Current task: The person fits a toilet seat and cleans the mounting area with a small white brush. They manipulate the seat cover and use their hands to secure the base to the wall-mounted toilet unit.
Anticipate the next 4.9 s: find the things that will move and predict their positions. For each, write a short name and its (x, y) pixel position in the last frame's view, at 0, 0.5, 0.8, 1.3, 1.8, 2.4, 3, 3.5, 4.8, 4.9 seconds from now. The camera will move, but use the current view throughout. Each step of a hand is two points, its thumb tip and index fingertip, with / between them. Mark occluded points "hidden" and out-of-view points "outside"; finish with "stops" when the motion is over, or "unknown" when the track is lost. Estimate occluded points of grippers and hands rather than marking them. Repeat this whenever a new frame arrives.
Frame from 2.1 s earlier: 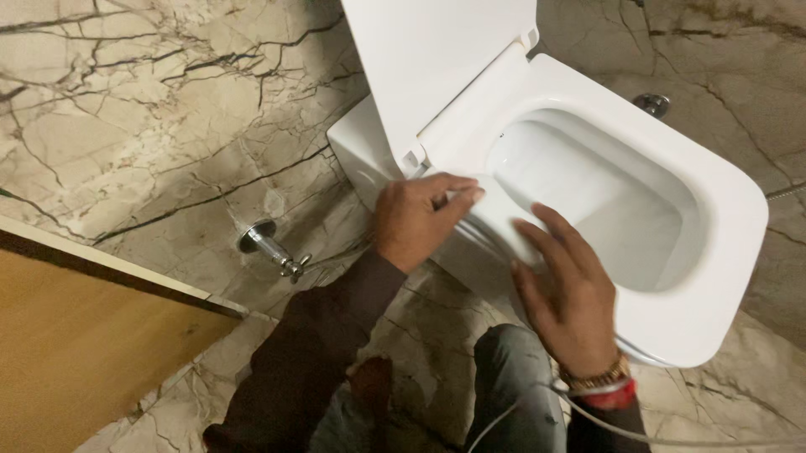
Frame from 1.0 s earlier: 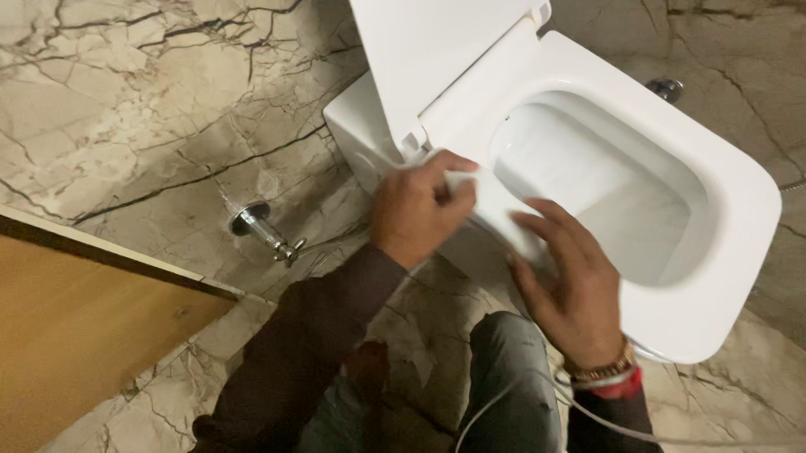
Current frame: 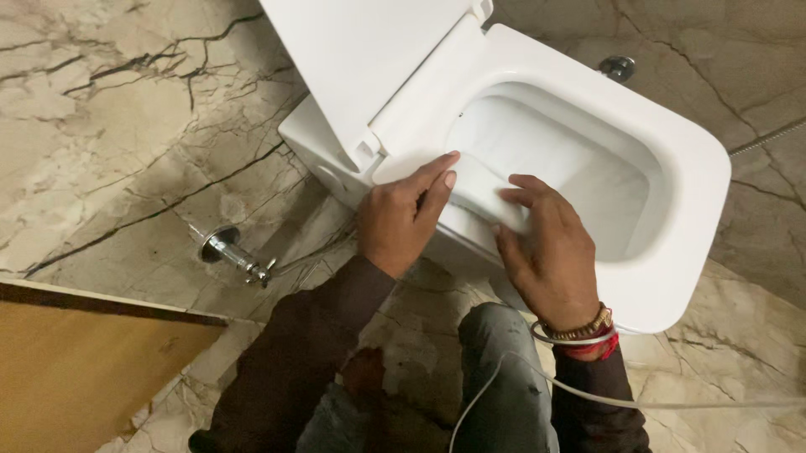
small white scrub brush: (485, 191) (498, 203) (561, 262) (539, 262) (525, 252) (544, 267) (562, 277) (560, 264) (658, 310) (621, 296)
left hand: (456, 178)/(459, 154) (465, 199)/(464, 174) (520, 260)/(528, 232) (505, 254)/(501, 233) (493, 239)/(492, 220) (517, 253)/(515, 236) (526, 271)/(530, 247) (520, 257)/(532, 237) (628, 320)/(624, 295) (597, 285)/(590, 272)
right hand: (505, 234)/(513, 201) (516, 241)/(527, 208) (585, 310)/(603, 274) (553, 306)/(569, 273) (534, 291)/(555, 252) (556, 309)/(570, 276) (574, 323)/(587, 286) (574, 303)/(587, 268) (669, 351)/(687, 323) (631, 338)/(647, 308)

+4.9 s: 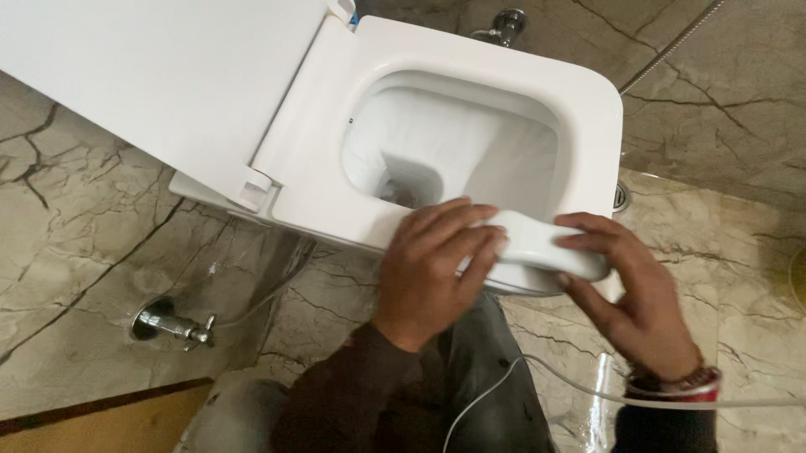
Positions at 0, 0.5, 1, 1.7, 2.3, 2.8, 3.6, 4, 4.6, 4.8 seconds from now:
small white scrub brush: (531, 243) (556, 266) (535, 258) (295, 213) (250, 156) (290, 75) (281, 56) (269, 75) (268, 124) (283, 44)
left hand: (499, 242)/(494, 229) (527, 279)/(518, 256) (500, 269)/(491, 246) (270, 203)/(271, 191) (235, 191)/(230, 181) (256, 204)/(238, 166) (227, 224)/(206, 185) (276, 140)/(257, 111) (258, 188)/(252, 162) (279, 107)/(273, 84)
right hand: (556, 279)/(561, 245) (581, 306)/(592, 264) (557, 297)/(570, 254) (333, 277)/(295, 217) (265, 199)/(254, 142) (298, 119)/(295, 57) (298, 100)/(306, 29) (302, 126)/(285, 51) (297, 146)/(290, 89) (310, 75)/(311, 20)

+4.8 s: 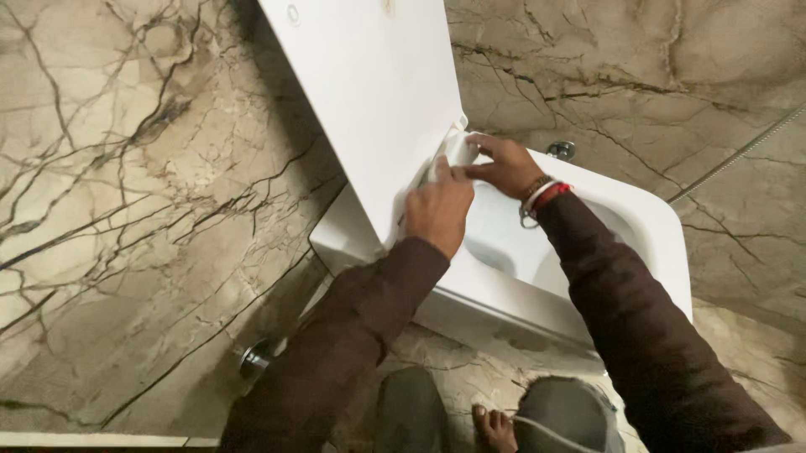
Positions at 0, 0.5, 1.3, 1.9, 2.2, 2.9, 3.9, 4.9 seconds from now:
small white scrub brush: (455, 152) (453, 170) (461, 131) (473, 140) (523, 130) (529, 128) (548, 143) (541, 147)
left hand: (451, 193)/(450, 177) (445, 211)/(441, 197) (456, 162)/(455, 152) (465, 169)/(458, 158) (494, 136)/(509, 114) (511, 121)/(517, 109) (537, 146)/(531, 127) (530, 149)/(523, 128)
right hand: (461, 174)/(466, 140) (462, 204)/(465, 156) (465, 162)/(467, 118) (468, 168)/(480, 129) (535, 144)/(551, 121) (545, 142)/(545, 123) (562, 158)/(561, 137) (556, 162)/(559, 140)

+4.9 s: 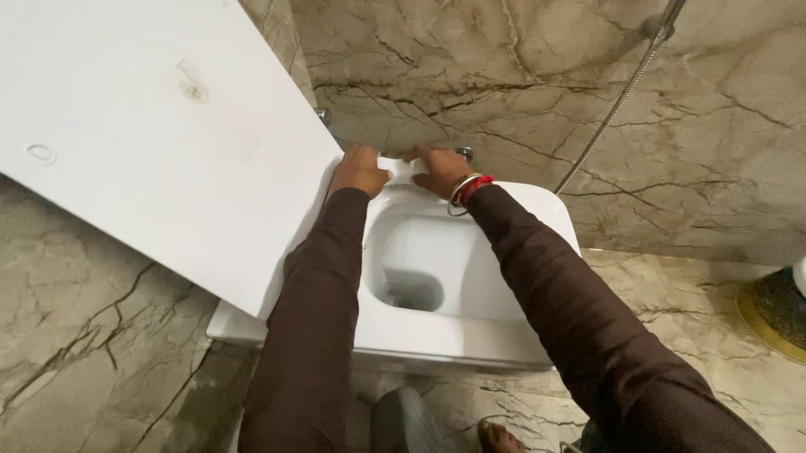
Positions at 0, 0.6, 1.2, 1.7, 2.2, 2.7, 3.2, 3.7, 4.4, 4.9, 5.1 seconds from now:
small white scrub brush: (398, 170) (468, 161) (434, 151) (462, 160) (428, 162) (459, 167) (453, 163) (572, 240) (556, 201) (575, 222) (558, 179)
left hand: (389, 174)/(377, 156) (449, 161)/(447, 151) (418, 154)/(413, 143) (442, 161)/(441, 151) (410, 163)/(415, 148) (447, 173)/(443, 160) (445, 175)/(435, 149) (566, 242)/(589, 225) (554, 202)/(554, 185) (570, 220)/(570, 205) (554, 174)/(552, 164)
right hand: (415, 181)/(410, 159) (481, 175)/(478, 151) (446, 164)/(440, 137) (474, 174)/(467, 146) (437, 175)/(432, 149) (464, 181)/(460, 155) (464, 176)/(461, 146) (554, 278)/(579, 244) (531, 239)/(555, 210) (548, 262)/(579, 231) (539, 212)/(565, 193)

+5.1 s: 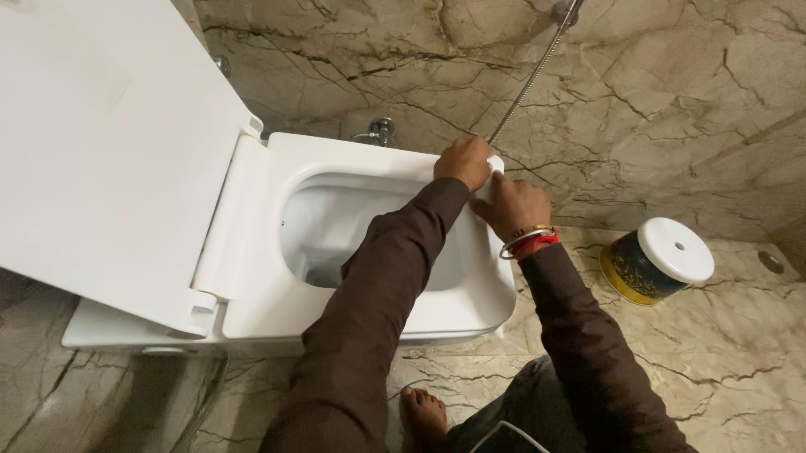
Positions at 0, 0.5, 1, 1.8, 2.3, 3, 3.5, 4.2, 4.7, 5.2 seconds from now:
small white scrub brush: (491, 171) (510, 267) (496, 215) (496, 227) (501, 177) (472, 181) (335, 127) (248, 238) (202, 312) (182, 269)
left hand: (488, 166)/(487, 155) (507, 262)/(513, 242) (489, 210)/(486, 192) (489, 217)/(484, 197) (490, 170)/(489, 168) (464, 159)/(460, 162) (311, 112)/(309, 106) (245, 271)/(237, 264) (207, 339)/(191, 324) (207, 315)/(196, 297)
right hand: (472, 203)/(497, 186) (474, 306)/(514, 275) (468, 250)/(500, 229) (467, 262)/(501, 244) (473, 210)/(504, 188) (475, 208)/(473, 172) (359, 147)/(334, 116) (287, 244)/(246, 225) (234, 299)/(181, 293) (215, 264)/(186, 255)

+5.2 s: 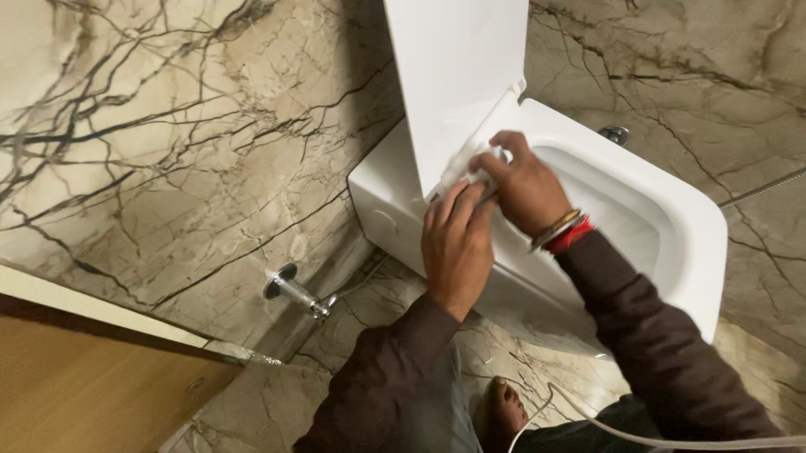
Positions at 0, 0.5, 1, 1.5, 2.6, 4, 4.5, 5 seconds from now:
small white scrub brush: (480, 172) (460, 204) (480, 148) (468, 167) (471, 218) (426, 100) (421, 148) outside
left hand: (482, 217)/(489, 198) (461, 247)/(429, 227) (465, 242)/(439, 206) (435, 229)/(403, 211) (449, 237)/(420, 200) (440, 207)/(440, 168) (447, 246)/(434, 178) (446, 135)/(425, 69)
right hand: (492, 183)/(479, 164) (460, 252)/(496, 165) (469, 186)/(509, 113) (462, 211)/(488, 126) (471, 229)/(489, 185) (418, 130)/(447, 63) (417, 173)/(446, 94) (405, 14)/outside

